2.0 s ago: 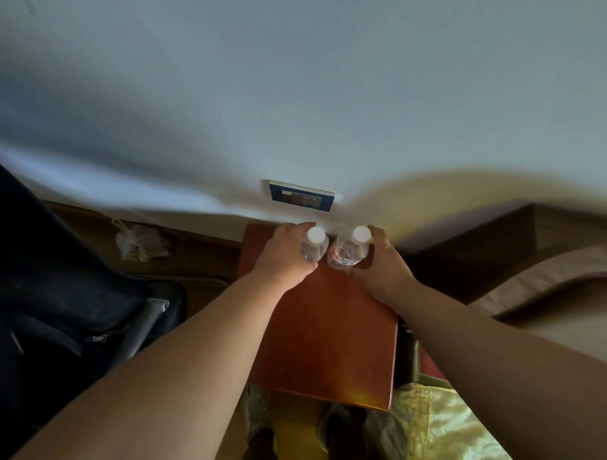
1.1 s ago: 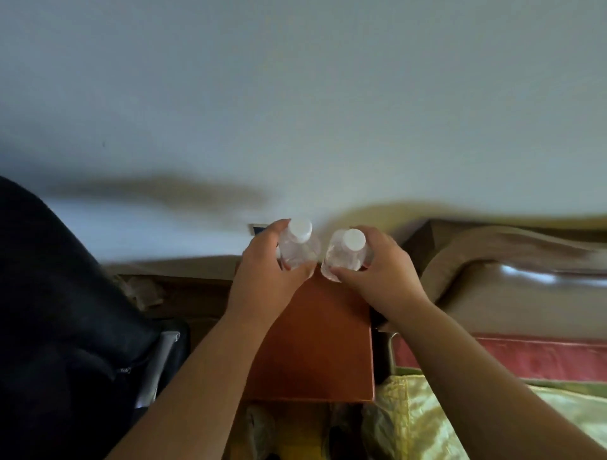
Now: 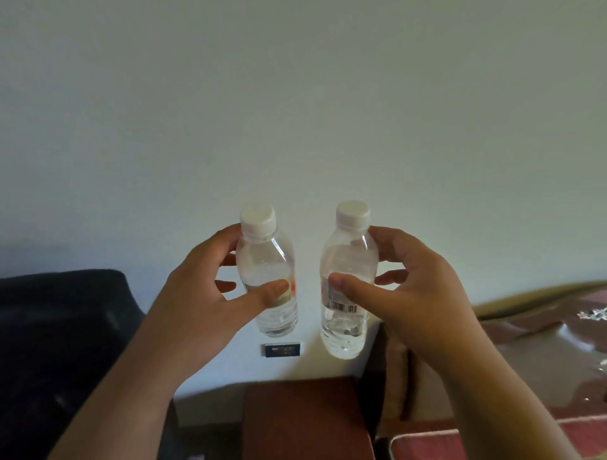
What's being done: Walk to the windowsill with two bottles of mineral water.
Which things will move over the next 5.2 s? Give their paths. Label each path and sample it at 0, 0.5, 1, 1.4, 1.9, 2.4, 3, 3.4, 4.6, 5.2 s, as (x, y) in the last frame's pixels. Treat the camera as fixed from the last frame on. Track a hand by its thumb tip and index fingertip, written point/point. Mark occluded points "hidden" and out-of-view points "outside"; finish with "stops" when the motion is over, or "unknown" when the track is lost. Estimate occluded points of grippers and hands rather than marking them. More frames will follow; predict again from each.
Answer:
clear water bottle with white cap: (267, 275) (152, 322) outside hidden hidden hidden hidden hidden hidden hidden
clear water bottle with white cap: (348, 281) (246, 292) (147, 436) hidden hidden hidden hidden hidden hidden hidden
left hand: (284, 293)/(255, 222) (184, 335)/(125, 272) outside unknown
right hand: (340, 284)/(359, 230) (242, 309)/(243, 246) outside/(119, 389) unknown

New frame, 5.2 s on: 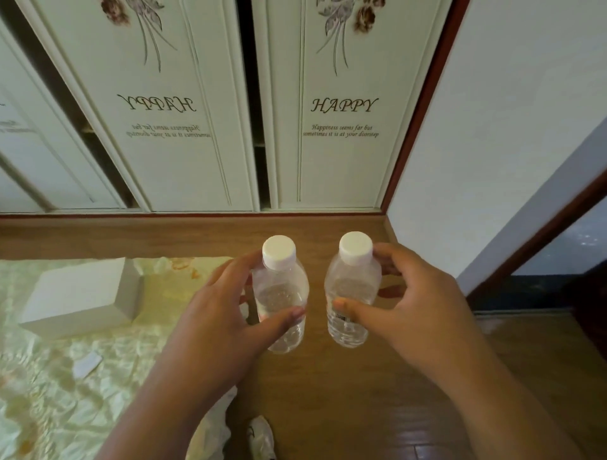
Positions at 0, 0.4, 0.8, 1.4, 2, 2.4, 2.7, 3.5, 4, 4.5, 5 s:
clear water bottle with white cap: (281, 298) (250, 191) (225, 159) (246, 104) (259, 87) (229, 64) (188, 60) (139, 50) (122, 60) (34, 54) outside
clear water bottle with white cap: (351, 290) (291, 185) (262, 158) (276, 95) (288, 78) (253, 53) (210, 53) (152, 44) (132, 49) (51, 43) outside
left hand: (307, 323)/(273, 248) (265, 205)/(250, 161) (236, 169)/(226, 139) (259, 110)/(239, 86) (270, 90)/(252, 76) (237, 67)/(222, 53) (198, 61)/(181, 49) (152, 49)/(121, 42) (134, 60)/(102, 53) (50, 55)/(12, 45) outside
right hand: (333, 310)/(358, 249) (279, 198)/(305, 163) (251, 165)/(274, 136) (270, 103)/(279, 79) (283, 83)/(290, 64) (249, 56)/(257, 41) (207, 59)/(210, 42) (154, 49)/(142, 35) (135, 53)/(121, 42) (55, 47)/(42, 34) outside

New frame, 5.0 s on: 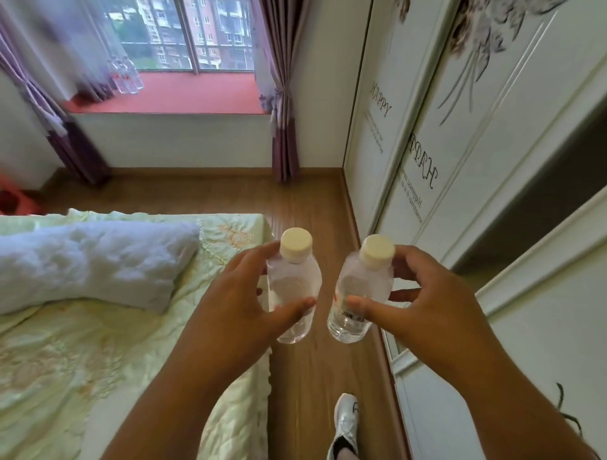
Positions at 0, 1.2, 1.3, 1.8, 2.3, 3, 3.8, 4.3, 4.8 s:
clear water bottle with white cap: (294, 287) (350, 112) (344, 99) (308, 76) (285, 56) (301, 36) (274, 15) (223, 16) (196, 20)
clear water bottle with white cap: (360, 290) (387, 105) (379, 94) (335, 76) (307, 56) (321, 26) (289, 14) (237, 11) (201, 10)
left hand: (320, 313)/(290, 238) (363, 120)/(347, 92) (355, 107)/(341, 81) (316, 81)/(305, 62) (296, 61)/(281, 46) (311, 38)/(294, 27) (280, 17)/(271, 6) (231, 18)/(215, 9) (204, 22)/(184, 14)
right hand: (350, 308)/(372, 258) (380, 113)/(392, 86) (372, 101)/(385, 77) (330, 82)/(341, 62) (304, 59)/(309, 46) (319, 27)/(321, 17) (286, 16)/(292, 7) (238, 14)/(234, 5) (205, 15)/(194, 4)

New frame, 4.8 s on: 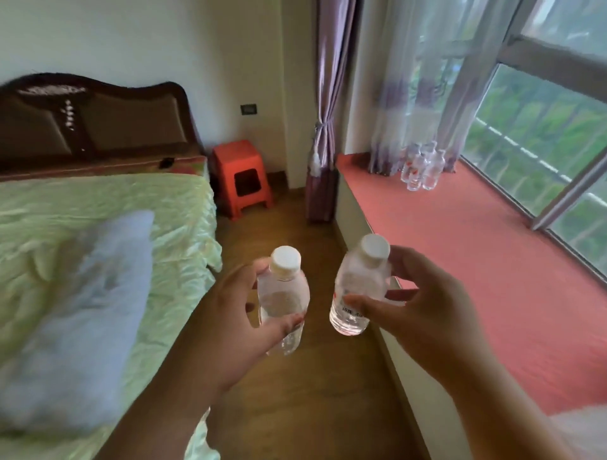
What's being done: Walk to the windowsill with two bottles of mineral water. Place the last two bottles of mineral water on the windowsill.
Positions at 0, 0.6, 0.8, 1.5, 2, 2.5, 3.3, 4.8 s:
clear water bottle with white cap: (283, 302) (289, 198) (276, 163) (254, 113) (260, 95) (295, 78) (374, 95) (403, 159)
clear water bottle with white cap: (360, 285) (333, 197) (313, 162) (280, 112) (280, 86) (314, 75) (392, 97) (429, 171)
left hand: (306, 324)/(277, 260) (303, 208)/(285, 170) (286, 171)/(273, 141) (263, 122)/(251, 99) (268, 99)/(257, 85) (298, 82)/(299, 70) (373, 101)/(381, 88) (401, 161)/(409, 158)
right hand: (347, 309)/(369, 253) (324, 208)/(341, 173) (305, 172)/(325, 143) (274, 118)/(283, 99) (276, 93)/(281, 74) (308, 79)/(322, 68) (385, 101)/(401, 91) (424, 172)/(437, 170)

